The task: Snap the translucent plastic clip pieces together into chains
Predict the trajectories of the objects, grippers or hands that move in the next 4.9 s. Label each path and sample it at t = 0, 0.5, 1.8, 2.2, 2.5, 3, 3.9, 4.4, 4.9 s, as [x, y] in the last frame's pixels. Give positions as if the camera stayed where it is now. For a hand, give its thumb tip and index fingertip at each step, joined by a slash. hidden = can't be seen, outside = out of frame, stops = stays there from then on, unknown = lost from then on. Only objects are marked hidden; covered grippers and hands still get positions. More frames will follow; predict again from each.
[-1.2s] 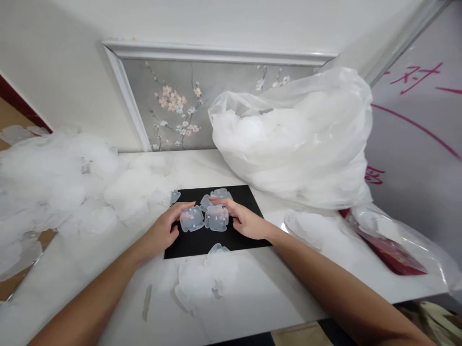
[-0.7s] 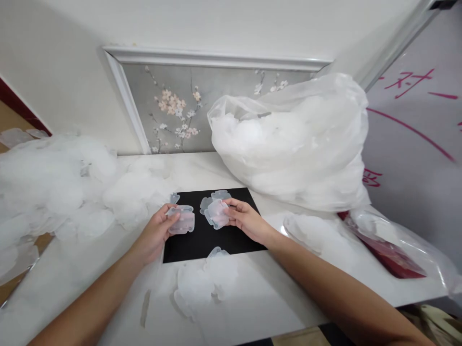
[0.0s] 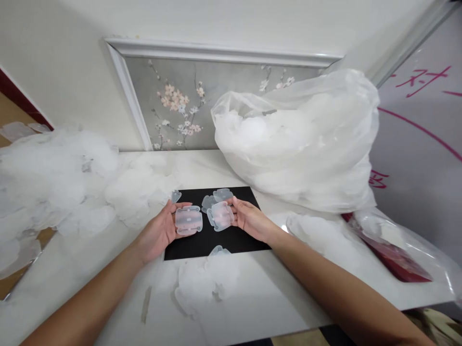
translucent plastic clip piece: [188, 221] [190, 223] [191, 279] stops
translucent plastic clip piece: [220, 216] [220, 218] [220, 261] stops
translucent plastic clip piece: [209, 203] [209, 203] [209, 203] [203, 214] [200, 216] [187, 220] [190, 224] [189, 216] [189, 219]
translucent plastic clip piece: [223, 195] [223, 195] [220, 198] [210, 206] [209, 209] [215, 212] [214, 214] [217, 207] [218, 210]
left hand: [174, 199]/[190, 204] [174, 199]/[193, 206] [201, 217]/[204, 206] [203, 228]/[210, 211] [197, 224]/[204, 220] [187, 205]/[186, 212] [184, 240]/[198, 202] [188, 214]/[193, 215] [183, 205]/[191, 204]
right hand: [232, 196]/[224, 205] [231, 200]/[222, 206] [222, 208]/[217, 196] [216, 217]/[208, 208] [215, 219]/[211, 215] [219, 212]/[218, 208] [222, 218]/[215, 198] [223, 206]/[224, 209] [228, 198]/[221, 200]

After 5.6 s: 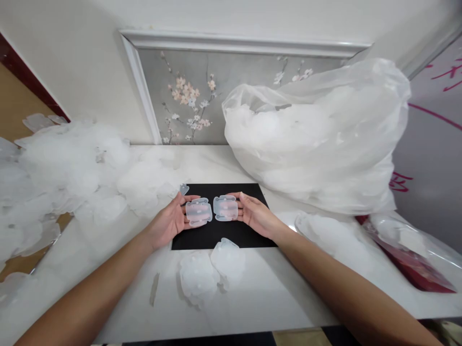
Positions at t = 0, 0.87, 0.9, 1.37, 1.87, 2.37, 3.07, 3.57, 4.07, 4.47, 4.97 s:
translucent plastic clip piece: [199, 212] [198, 243] [198, 244] [198, 264] stops
translucent plastic clip piece: [225, 208] [224, 207] [224, 207] [227, 254] stops
translucent plastic clip piece: [180, 190] [180, 190] [180, 190] [178, 191] [175, 193] [178, 200] [198, 216] [201, 216] [195, 208] stops
translucent plastic clip piece: hidden hidden hidden hidden [194, 177] [215, 203] [226, 207] stops
right hand: [239, 192]/[228, 197] [240, 187]/[227, 196] [240, 187]/[227, 196] [246, 262]/[234, 264] [190, 180]/[187, 178] [216, 190]/[213, 191] [236, 195]/[232, 192] [238, 211]/[225, 194] [232, 196]/[232, 196] [238, 184]/[229, 193] [237, 185]/[230, 194]

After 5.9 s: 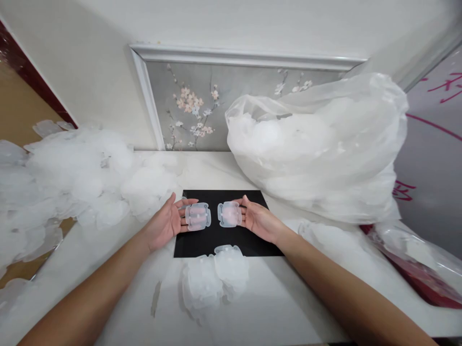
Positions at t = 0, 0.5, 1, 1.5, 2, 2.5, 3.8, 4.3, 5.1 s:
translucent plastic clip piece: [198, 216] [203, 268] [203, 268] [203, 268] [203, 268] [203, 268] [203, 268] [203, 268] hidden
translucent plastic clip piece: [230, 214] [232, 260] [232, 260] [232, 260] [232, 260] [232, 260] [232, 260] [232, 260] hidden
translucent plastic clip piece: hidden hidden [169, 202] [193, 215] [194, 219] [194, 220] [192, 213] [194, 215] [202, 267]
translucent plastic clip piece: hidden [180, 207] [180, 205] [219, 218] [220, 218] [219, 218] [219, 211] [225, 222] [231, 260]
left hand: [176, 191]/[197, 201] [181, 241]/[194, 239] [171, 205]/[169, 202] [193, 212]/[194, 202] [186, 232]/[204, 209] [198, 225]/[196, 227] [176, 190]/[194, 195] [175, 190]/[196, 197] [171, 210]/[170, 201]
right hand: [242, 194]/[234, 204] [232, 222]/[229, 231] [191, 207]/[185, 208] [226, 214]/[234, 215] [225, 213]/[227, 213] [225, 214]/[224, 215] [228, 202]/[219, 200] [232, 209]/[222, 211] [190, 192]/[186, 185]

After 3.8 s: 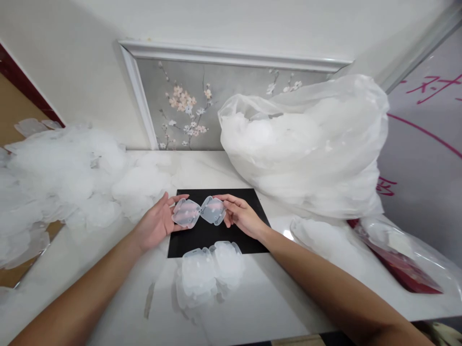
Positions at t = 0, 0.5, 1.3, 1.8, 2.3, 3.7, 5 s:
translucent plastic clip piece: [186, 213] [189, 215] [196, 268] stops
translucent plastic clip piece: [213, 210] [220, 222] [226, 259] stops
translucent plastic clip piece: hidden hidden hidden [141, 194] [185, 220] [186, 217] [185, 210]
translucent plastic clip piece: hidden hidden [184, 188] [200, 196] [209, 214] [209, 210] [213, 206]
left hand: [170, 191]/[187, 196] [168, 190]/[189, 197] [164, 211]/[164, 202] [147, 195]/[147, 193] [183, 214]/[188, 198] [182, 223]/[188, 193] [169, 192]/[185, 195]
right hand: [222, 202]/[213, 200] [226, 208]/[216, 210] [184, 193]/[180, 185] [207, 193]/[201, 195] [221, 208]/[215, 203] [218, 211]/[213, 215] [226, 190]/[215, 196]

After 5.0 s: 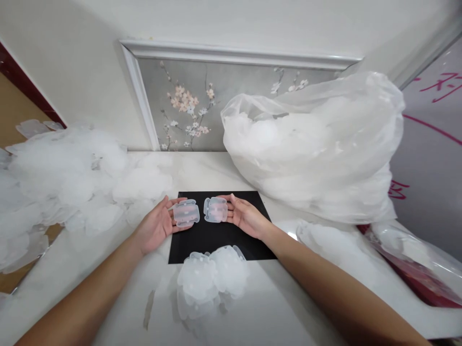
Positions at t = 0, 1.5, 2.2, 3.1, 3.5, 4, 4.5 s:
translucent plastic clip piece: [186, 213] [190, 216] [197, 276] stops
translucent plastic clip piece: [216, 210] [219, 213] [228, 265] stops
translucent plastic clip piece: hidden hidden hidden [198, 231] [198, 217] [196, 221] [200, 217]
left hand: [170, 195]/[186, 198] [167, 194]/[189, 202] [163, 246]/[175, 238] [181, 215]/[195, 224] [184, 217]/[180, 217] [180, 213]/[181, 219] [151, 212]/[142, 200]
right hand: [229, 193]/[218, 199] [229, 198]/[221, 204] [207, 213]/[203, 216] [200, 213]/[196, 224] [205, 195]/[196, 209] [204, 199]/[203, 215] [206, 195]/[200, 210]

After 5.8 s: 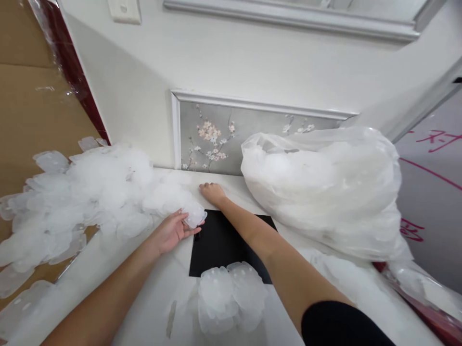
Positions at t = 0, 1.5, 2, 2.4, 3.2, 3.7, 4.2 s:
translucent plastic clip piece: [193, 215] [208, 229] stops
translucent plastic clip piece: [205, 190] [232, 223] [239, 229] [239, 231] [235, 224] stops
left hand: [191, 213]/[194, 209] [208, 234]/[206, 219] [207, 217]/[207, 213] [205, 228]/[211, 208] [210, 222]/[209, 226] [202, 209]/[211, 214] [196, 205]/[210, 213]
right hand: [203, 190]/[201, 189] [238, 228]/[237, 231] [243, 217]/[242, 218] [251, 225]/[241, 218] [241, 221]/[242, 227] [247, 210]/[238, 217] [249, 209]/[238, 217]

